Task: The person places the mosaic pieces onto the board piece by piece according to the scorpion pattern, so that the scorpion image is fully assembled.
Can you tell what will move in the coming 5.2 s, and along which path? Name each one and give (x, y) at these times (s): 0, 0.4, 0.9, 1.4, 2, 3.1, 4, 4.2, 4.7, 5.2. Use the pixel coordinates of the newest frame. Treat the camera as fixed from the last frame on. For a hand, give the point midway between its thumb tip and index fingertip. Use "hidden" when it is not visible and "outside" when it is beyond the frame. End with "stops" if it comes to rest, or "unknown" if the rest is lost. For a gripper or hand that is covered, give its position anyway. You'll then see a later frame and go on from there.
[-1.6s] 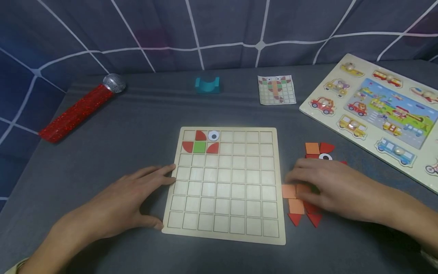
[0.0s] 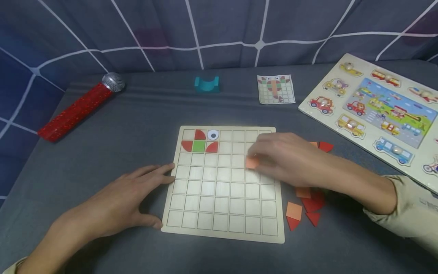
orange square tile: (252, 162) (229, 147) (224, 147) stops
red quarter-circle tile: (311, 156) (311, 156) (311, 156) (311, 156) (311, 156) (311, 156) (310, 158) (303, 162) (302, 163) (277, 154)
right hand: (251, 166) (229, 149) (225, 146) (225, 148) (233, 150) (297, 157) (304, 160) (300, 163) (297, 168) (274, 159)

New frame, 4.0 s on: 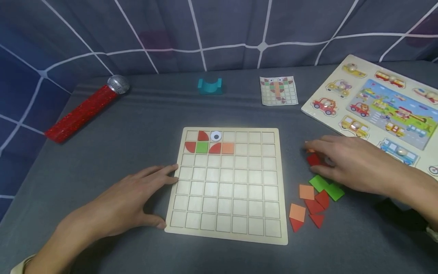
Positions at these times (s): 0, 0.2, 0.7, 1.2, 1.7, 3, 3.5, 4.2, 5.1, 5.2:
red quarter-circle tile: (313, 159) (306, 163) (305, 164) (280, 155) (244, 150) (240, 149) stops
right hand: (307, 161) (303, 165) (300, 169) (276, 160) (244, 154) (240, 153) (266, 149) (324, 158) (326, 164) (325, 162)

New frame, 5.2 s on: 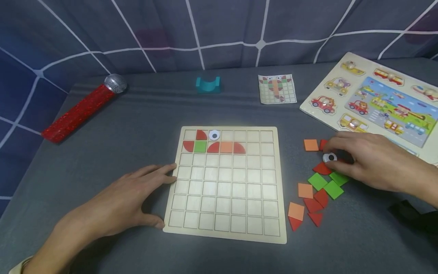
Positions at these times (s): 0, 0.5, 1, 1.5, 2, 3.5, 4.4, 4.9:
round white eye tile: (330, 158) (307, 152) (264, 145) (240, 136) stops
right hand: (324, 161) (300, 156) (261, 149) (239, 141) (236, 138) (261, 140) (304, 172) (310, 182)

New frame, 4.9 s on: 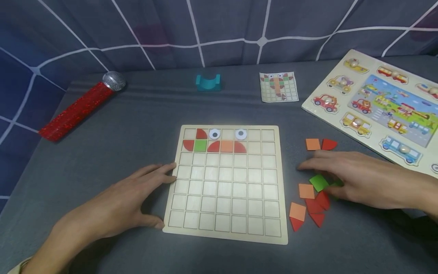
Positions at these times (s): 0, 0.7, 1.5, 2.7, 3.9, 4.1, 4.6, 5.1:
green square tile: (319, 183) (316, 182) (276, 154) (254, 147) stops
right hand: (312, 182) (309, 182) (273, 160) (252, 149) (295, 164) (304, 167) (320, 174) (321, 174)

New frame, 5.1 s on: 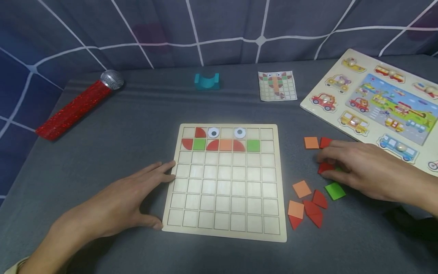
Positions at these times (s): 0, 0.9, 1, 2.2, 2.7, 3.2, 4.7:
red quarter-circle tile: (325, 167) (313, 162) (312, 162) (261, 134) (256, 127) (252, 133) (253, 134)
right hand: (319, 172) (308, 170) (305, 169) (261, 137) (252, 133) stops

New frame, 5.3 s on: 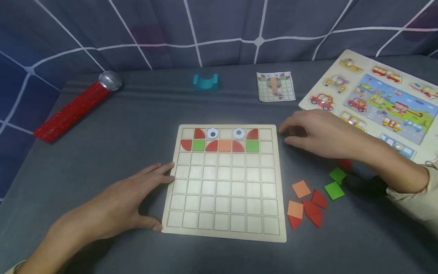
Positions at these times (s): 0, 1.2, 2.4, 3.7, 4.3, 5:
red quarter-circle tile: hidden (325, 143) (288, 150) (264, 147) stops
right hand: (282, 138) (322, 145) (283, 155) (263, 150) (266, 151) (265, 156)

